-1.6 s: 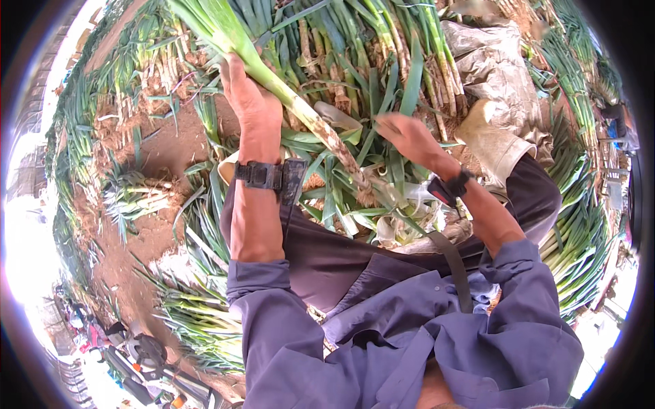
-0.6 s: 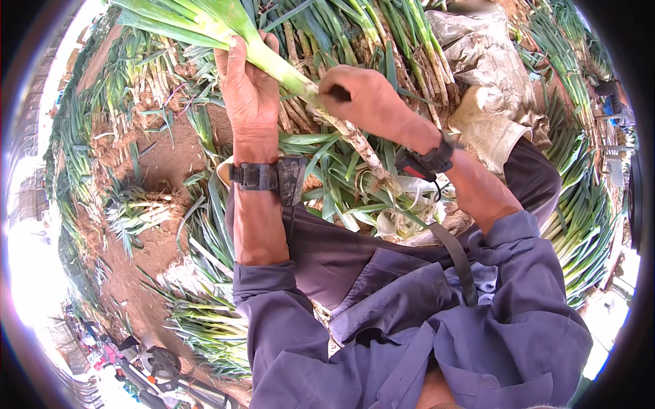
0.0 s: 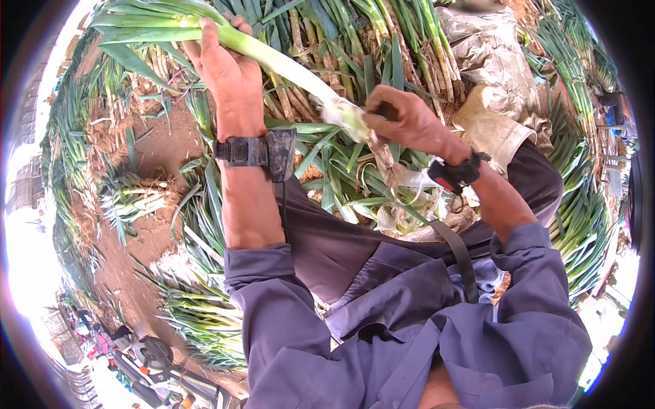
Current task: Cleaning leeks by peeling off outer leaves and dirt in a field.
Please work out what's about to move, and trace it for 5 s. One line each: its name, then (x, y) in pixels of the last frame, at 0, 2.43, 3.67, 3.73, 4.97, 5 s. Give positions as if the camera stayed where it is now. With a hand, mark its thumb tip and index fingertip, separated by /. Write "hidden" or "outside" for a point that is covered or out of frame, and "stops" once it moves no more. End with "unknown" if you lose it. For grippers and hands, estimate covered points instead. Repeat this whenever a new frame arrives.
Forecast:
thick leek with fanned leaves: (281, 65) (260, 75) (334, 84) (337, 86) (565, 109) (569, 121)
left hand: (206, 22)/(198, 17) (169, 68)/(191, 62) (338, 39)/(349, 35) (335, 36)/(347, 34) unknown
right hand: (367, 120)/(372, 118) (458, 140)/(446, 119) (347, 20)/(348, 29) (368, 13)/(365, 25) (566, 186)/(560, 181) (571, 190)/(563, 189)

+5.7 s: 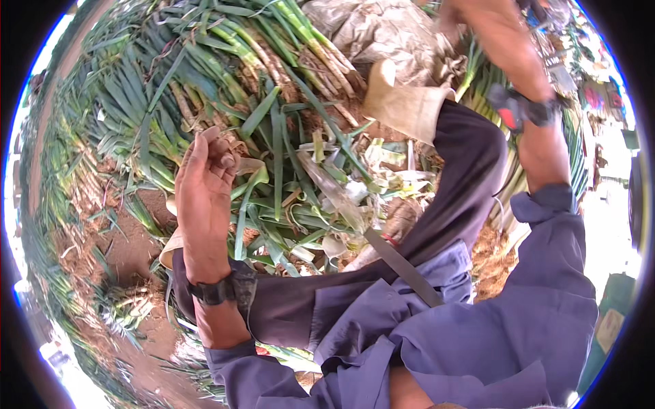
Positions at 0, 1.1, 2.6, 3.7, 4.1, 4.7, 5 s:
slender leek with few leaves: (285, 59) (267, 55) (225, 145) (170, 181) (165, 174) (160, 191) (161, 188)
left hand: (193, 139)/(213, 131) (188, 190)/(204, 178) (165, 125)/(180, 118) (111, 179)/(124, 155) (109, 167)/(113, 157) (89, 204)/(94, 190) (89, 202)/(96, 186)
right hand: outside (299, 85)/(303, 84) (269, 184)/(270, 162) (205, 183)/(193, 161) (212, 214)/(210, 208) (217, 185)/(214, 175) (201, 186)/(200, 179)

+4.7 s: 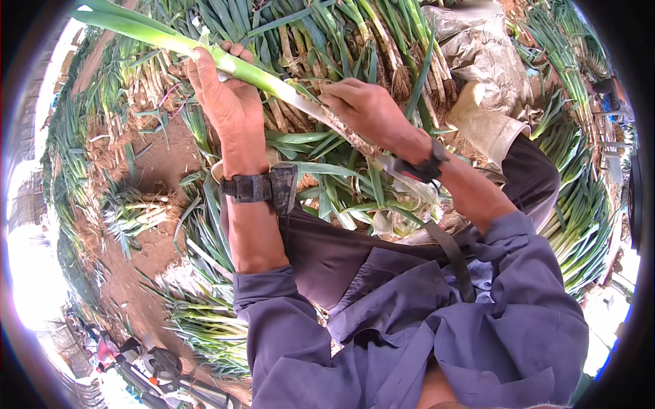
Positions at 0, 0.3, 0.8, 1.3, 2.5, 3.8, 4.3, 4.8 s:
slender leek with few leaves: (271, 85) (273, 83) (278, 88) (277, 90) (266, 89) (270, 86) (286, 75) (285, 80)
left hand: (197, 53)/(202, 49) (198, 52)/(206, 47) (197, 53)/(223, 39) (196, 56)/(224, 40) (193, 52)/(226, 30) (209, 57)/(234, 39) (242, 44)/(267, 30) (224, 43)/(241, 32)
right hand: (331, 106)/(329, 99) (314, 101)/(314, 95) (314, 105)/(313, 98) (314, 94)/(312, 90) (338, 128)/(344, 123) (351, 112)/(345, 98) (288, 88)/(293, 77) (315, 90)/(306, 56)

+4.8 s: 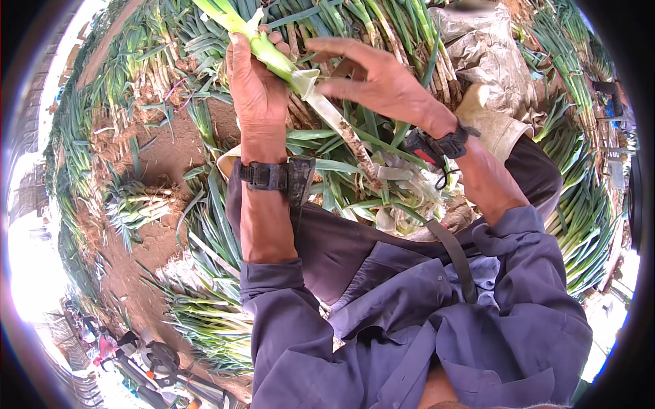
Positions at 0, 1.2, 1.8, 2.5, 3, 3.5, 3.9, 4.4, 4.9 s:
slender leek with few leaves: (293, 76) (292, 75) (297, 83) (257, 90) (270, 90) (247, 111) (258, 107) (263, 88) (263, 65)
left hand: (234, 38)/(250, 28) (250, 44)/(246, 27) (250, 39)/(244, 32) (180, 37)/(187, 35) (175, 57)/(191, 47) (155, 73)/(178, 61) (181, 85)/(191, 82) (206, 85)/(206, 86) (209, 54)/(200, 56)
right hand: (322, 85)/(314, 52) (300, 87)/(309, 75) (328, 103)/(336, 94) (407, 189)/(409, 182) (334, 102)/(318, 100) (394, 156)/(386, 151) (386, 123)/(366, 151) (501, 111)/(485, 108) (356, 88)/(357, 72)

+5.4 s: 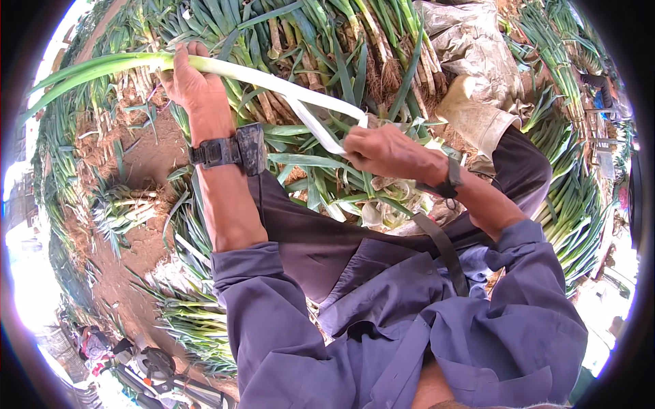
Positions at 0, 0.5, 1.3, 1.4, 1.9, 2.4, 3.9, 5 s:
slender leek with few leaves: (235, 72) (270, 70) (550, 55) (575, 151) (547, 189) hidden hidden hidden
large leek with muddy roots: hidden hidden hidden hidden hidden (385, 18) (351, 33) (326, 65)
left hand: (185, 43)/(172, 49) (216, 49)/(212, 41) unknown
right hand: (356, 151)/(360, 146) (370, 128)/(371, 102) (538, 186)/(541, 179) (544, 202)/(534, 205) (531, 218)/(533, 205) (438, 24)/(430, 32) (350, 88)/(362, 94) (370, 109)/(365, 85)

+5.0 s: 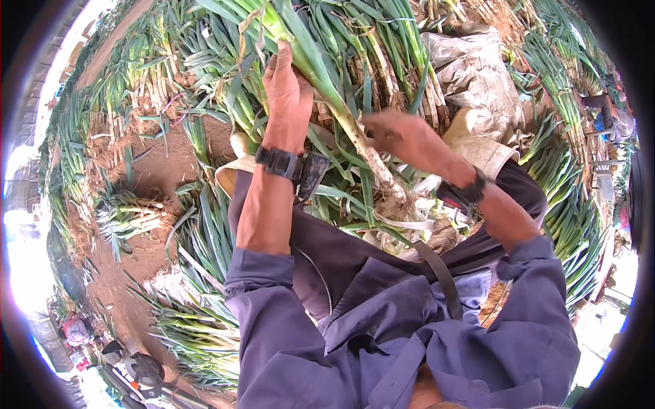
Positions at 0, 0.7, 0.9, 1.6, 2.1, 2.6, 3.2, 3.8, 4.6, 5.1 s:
large leek with muddy roots: (333, 100) (313, 112) (319, 119) (282, 106) (301, 98) (313, 99) (286, 103) (272, 105) (256, 108) (251, 114)
left hand: (279, 43)/(292, 41) (283, 55)/(278, 55) (293, 57)/(280, 52) (228, 59)/(228, 48) (258, 53)/(264, 42) (277, 50)/(268, 43) (239, 48)/(233, 45) (208, 60)/(204, 59) (171, 74)/(197, 62) (162, 81)/(181, 74)
right hand: (371, 145)/(367, 122) (314, 112)/(323, 104) (323, 122)/(333, 113) (365, 162)/(362, 149) (309, 110)/(309, 93) (326, 115)/(331, 98) (352, 124)/(351, 130) (328, 133)/(328, 126) (356, 137)/(354, 142) (356, 170)/(359, 145)

